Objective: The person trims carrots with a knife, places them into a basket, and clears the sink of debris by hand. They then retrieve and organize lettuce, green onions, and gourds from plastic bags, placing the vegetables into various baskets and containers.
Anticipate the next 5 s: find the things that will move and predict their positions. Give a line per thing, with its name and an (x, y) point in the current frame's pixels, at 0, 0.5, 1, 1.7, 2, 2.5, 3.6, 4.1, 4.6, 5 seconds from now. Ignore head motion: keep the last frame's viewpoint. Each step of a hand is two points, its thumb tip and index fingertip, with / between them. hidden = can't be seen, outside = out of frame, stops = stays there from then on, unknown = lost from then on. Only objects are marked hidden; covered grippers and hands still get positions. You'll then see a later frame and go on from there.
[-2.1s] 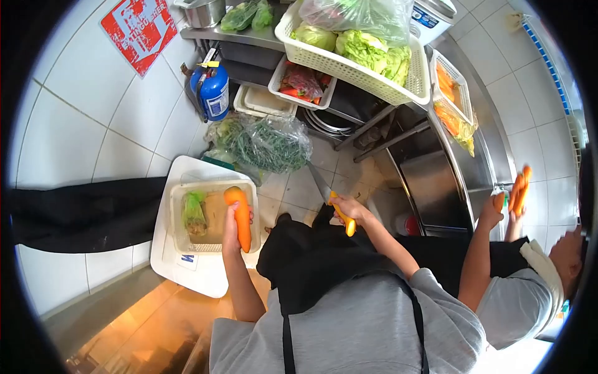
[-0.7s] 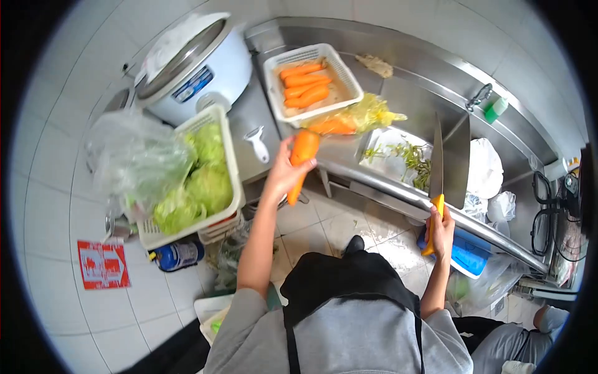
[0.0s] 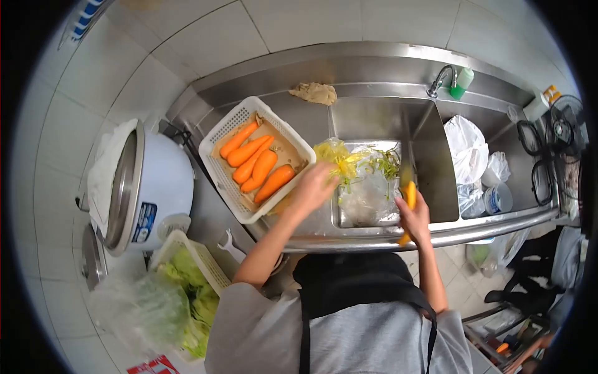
large carrot: (283, 205) (311, 202) (320, 215) (325, 186) (325, 182) (334, 180) (277, 146) (282, 173) stops
knife with yellow handle: (409, 192) (361, 155) (380, 146) (380, 195) (390, 204) (377, 187) (402, 183) (415, 193) (408, 166) (321, 143)
yellow plastic bag: (335, 157) (331, 174) (333, 177) (374, 183) stops
left hand: (331, 174)/(332, 165) (307, 190)/(310, 185) (338, 217)/(334, 199) (336, 193)/(325, 186) (336, 186)/(325, 176) (352, 182)/(343, 167) (256, 142)/(261, 129) (253, 181)/(242, 166) (290, 170)/(292, 162) (305, 226)/(308, 223)
right hand: (398, 195)/(404, 189) (353, 179)/(368, 158) (373, 175)/(382, 155) (405, 222)/(406, 207) (414, 229)/(415, 217) (392, 205)/(396, 197) (415, 202)/(420, 197) (427, 208)/(433, 204) (420, 182)/(422, 172) (322, 148)/(322, 134)

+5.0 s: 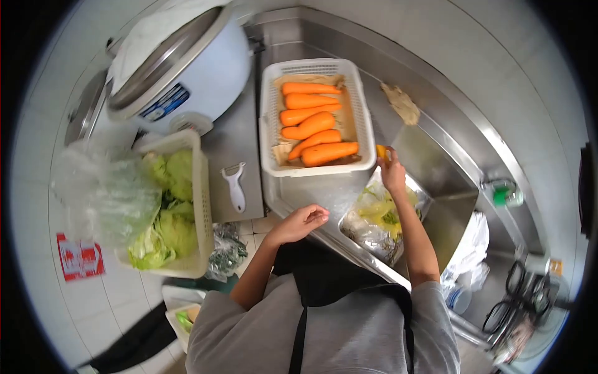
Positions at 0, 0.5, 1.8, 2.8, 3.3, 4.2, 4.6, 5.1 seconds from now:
knife with yellow handle: (381, 151) (374, 131) stops
yellow plastic bag: (378, 208) (378, 208) (378, 208) (378, 208) (397, 209) (375, 235) (376, 235) (396, 210)
small clear plastic bag: (364, 227) (364, 227) (364, 227) (364, 227) (364, 227) (376, 219) (373, 223) (400, 186)
left hand: (324, 216)/(326, 214) (279, 256)/(281, 257) (274, 340)/(276, 338) (268, 334)/(269, 334) (306, 273)/(307, 266) (373, 238)/(371, 221) (373, 235)/(361, 222) (402, 202)/(399, 199)
right hand: (380, 157)/(389, 146) (359, 176)/(352, 189) (303, 312)/(301, 302) (346, 325)/(347, 318) (396, 222)/(418, 208) (388, 225)/(395, 217) (386, 230)/(394, 232) (407, 203)/(410, 200)

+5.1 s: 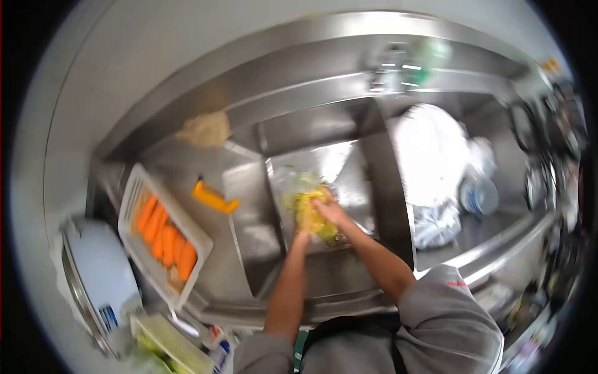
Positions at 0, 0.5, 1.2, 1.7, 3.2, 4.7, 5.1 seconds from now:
yellow plastic bag: (313, 210) (532, 284) (505, 221) (501, 229) stops
small clear plastic bag: (294, 184) (567, 260) (511, 209) (508, 223) hidden hidden hidden
green vegetable scraps: (356, 195) (356, 195) (356, 195) (356, 195) (356, 195) (356, 195) (344, 225)
large translucent trash bag: hidden (483, 221) (483, 221) (498, 222) hidden hidden hidden
left hand: (308, 201)/(307, 195) (528, 264)/(531, 240) (490, 220)/(494, 211) (501, 242)/(504, 237) (303, 203)/(299, 199) (307, 224)/(297, 213) (342, 230)/(342, 223)
right hand: (312, 199)/(317, 185) (545, 293)/(560, 267) (521, 227)/(528, 221) (497, 253)/(496, 251) (315, 183)/(312, 178) (322, 198)/(321, 195) (355, 200)/(353, 197)

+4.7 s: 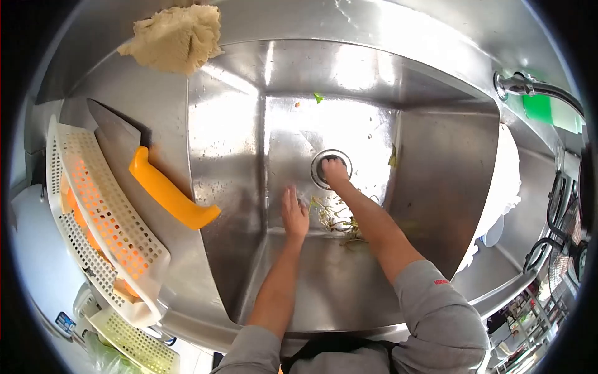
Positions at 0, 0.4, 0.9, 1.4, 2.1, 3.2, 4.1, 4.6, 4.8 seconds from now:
green vegetable scraps: (338, 220) (356, 223) (353, 223) (358, 226) (322, 238) (510, 350) hidden hidden hidden
left hand: (303, 202)/(293, 185) (346, 220)/(347, 209) (299, 110)/(284, 92) (337, 235)/(346, 218) (296, 214)/(296, 212) (408, 233)/(398, 227) (382, 324)/(372, 301) (331, 209)/(330, 205) (372, 200)/(368, 203)
right hand: (328, 169)/(329, 164) (370, 186)/(369, 181) (332, 118)/(329, 111) (356, 202)/(358, 196) (305, 235)/(308, 229) (514, 326)/(512, 323) (538, 314)/(536, 312) (559, 156)/(565, 140) (550, 109)/(549, 85)

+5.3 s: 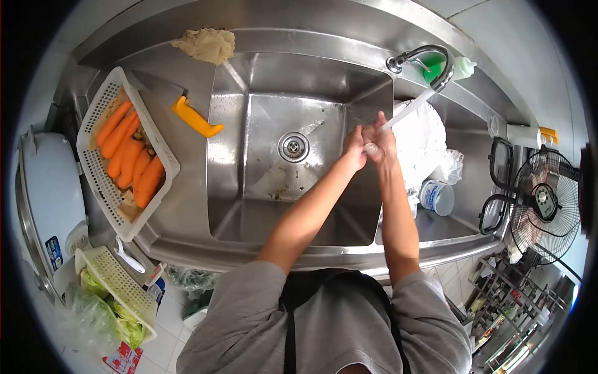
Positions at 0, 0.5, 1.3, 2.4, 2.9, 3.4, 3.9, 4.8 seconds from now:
small bits of vegetable debris: (285, 190) (285, 190) (285, 190) (285, 190) (300, 186) (297, 190) (304, 187) (322, 192)
left hand: (359, 120)/(370, 123) (376, 143)/(374, 157) (277, 148)/(273, 142) (272, 163)/(259, 153) (301, 195)/(300, 182) (294, 198)/(296, 193) (279, 180)/(279, 178) (313, 202)/(319, 195)
right hand: (382, 110)/(375, 120) (445, 57)/(434, 51) (319, 129)/(322, 126) (292, 150)/(293, 149) (298, 174)/(298, 175) (306, 196)/(302, 189) (310, 178)/(312, 177) (329, 176)/(329, 171)

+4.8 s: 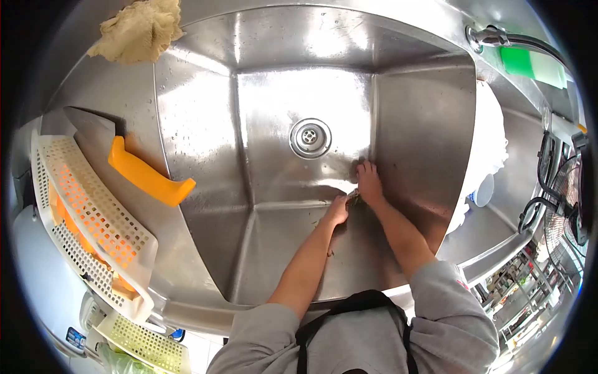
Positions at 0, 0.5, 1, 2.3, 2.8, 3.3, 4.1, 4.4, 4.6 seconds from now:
small bits of vegetable debris: (353, 197) (326, 202) (334, 245) hidden hidden hidden hidden hidden hidden
chrome faucet handle: hidden hidden (538, 77) (538, 77) (517, 54) (509, 52) (522, 72) (527, 81) (486, 40)
left hand: (342, 205)/(347, 194) (303, 186)/(301, 181) (295, 195)/(290, 186) (399, 280)/(386, 258) (434, 218)/(436, 192) (476, 117)/(477, 105) (468, 78)/(463, 80) (411, 71)/(399, 67) (434, 117)/(424, 120)
right hand: (359, 173)/(360, 165) (323, 205)/(327, 201) (341, 280)/(342, 275) (528, 254)/(528, 249) (521, 54)/(515, 36) (502, 45)/(505, 41) unknown

